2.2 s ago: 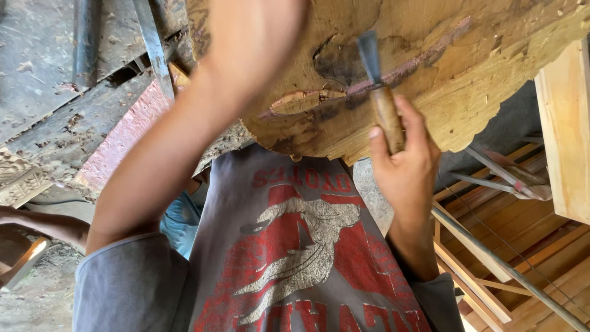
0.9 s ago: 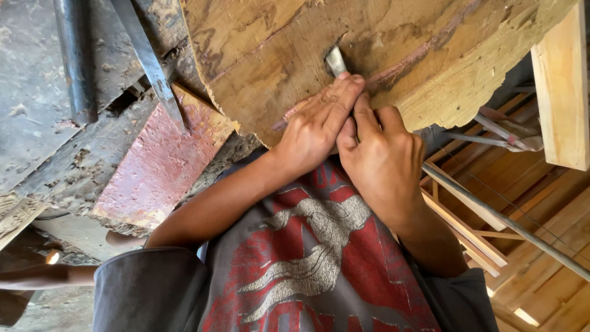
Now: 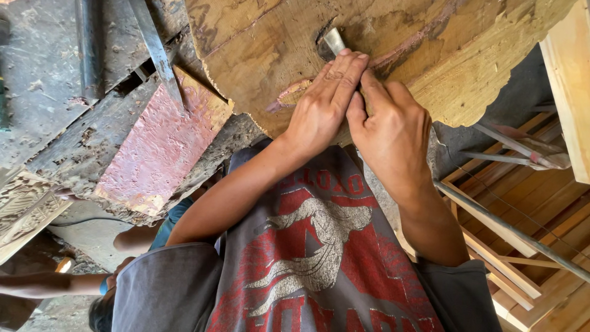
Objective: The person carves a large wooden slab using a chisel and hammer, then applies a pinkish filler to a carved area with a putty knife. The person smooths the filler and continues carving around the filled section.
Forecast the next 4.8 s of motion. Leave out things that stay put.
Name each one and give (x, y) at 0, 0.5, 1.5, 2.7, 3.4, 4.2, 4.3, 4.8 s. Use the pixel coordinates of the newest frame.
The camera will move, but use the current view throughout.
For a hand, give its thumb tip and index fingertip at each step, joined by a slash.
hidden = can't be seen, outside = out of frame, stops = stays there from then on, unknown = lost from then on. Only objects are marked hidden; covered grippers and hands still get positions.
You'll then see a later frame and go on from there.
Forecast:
wood-handled chisel: (355, 80) (354, 72) (353, 62) (424, 28) (441, 7) (358, 1) outside (345, 16)
left hand: (349, 94)/(359, 55) (350, 91)/(359, 52) (355, 83)/(359, 43) (374, 116)/(385, 85) (403, 115)/(405, 79) (359, 117)/(351, 80) (358, 119)/(353, 81) (353, 123)/(353, 86)
right hand: (358, 97)/(367, 66) (357, 90)/(364, 59) (358, 83)/(364, 54) (428, 60)/(450, 28) (450, 30)/outside (372, 8)/outside (370, 9)/outside (362, 24)/(350, 12)

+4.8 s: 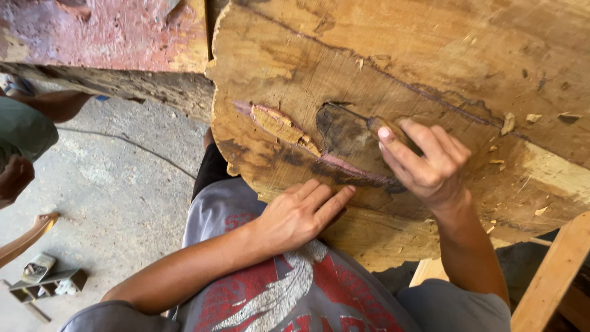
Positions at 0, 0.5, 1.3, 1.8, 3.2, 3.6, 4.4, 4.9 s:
wood-handled chisel: (376, 125) (382, 123) (400, 131) (395, 144) (413, 145) (390, 150) (430, 217) (418, 202)
left hand: (328, 213)/(350, 185) (329, 218)/(351, 190) (324, 217)/(348, 187) (315, 209)/(329, 180) (321, 206)/(320, 201) (330, 209)/(342, 181) (300, 249)/(288, 245) (337, 240)/(338, 226)
right hand: (383, 140)/(384, 127) (388, 137)/(390, 128) (416, 139)/(417, 124) (401, 164)/(400, 133) (400, 162)/(409, 135) (369, 157)/(378, 135) (417, 246)/(423, 211) (406, 235)/(422, 205)

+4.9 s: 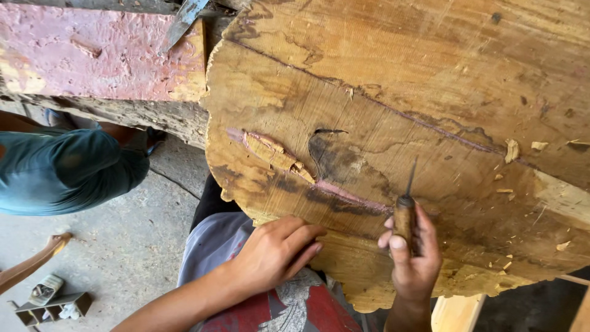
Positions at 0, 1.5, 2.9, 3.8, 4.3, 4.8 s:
wood-handled chisel: (405, 206) (327, 177) (317, 185) (305, 172) (313, 181) (312, 184)
left hand: (318, 248)/(318, 232) (318, 195)/(342, 179) (311, 203)/(333, 192) (299, 190)/(322, 183) (302, 199)/(324, 189) (304, 198)/(326, 189)
right hand: (395, 241)/(410, 209) (371, 274)/(362, 251) (353, 227)/(338, 208) (303, 275)/(302, 251) (322, 230)/(307, 218) (321, 228)/(307, 217)

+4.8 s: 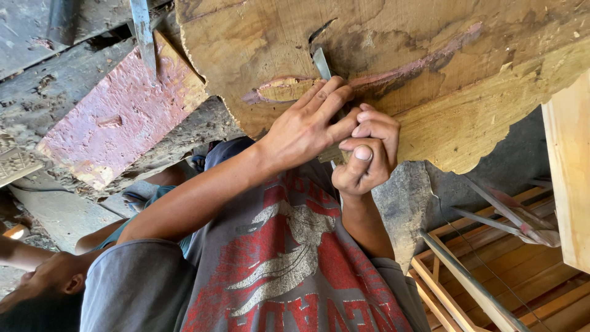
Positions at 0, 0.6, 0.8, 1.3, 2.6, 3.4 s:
wood-handled chisel: (339, 107) (339, 102) (338, 100) (335, 97) (343, 95) (340, 90)
left hand: (340, 127)/(359, 106) (337, 122)/(357, 103) (334, 122)/(355, 103) (340, 117)/(354, 97) (342, 116)/(359, 90) (341, 108)/(360, 84)
right hand: (364, 146)/(348, 143) (389, 219)/(373, 197) (386, 177)/(375, 171) (400, 114)/(377, 116) (466, 199)/(429, 168) (501, 207)/(470, 189)

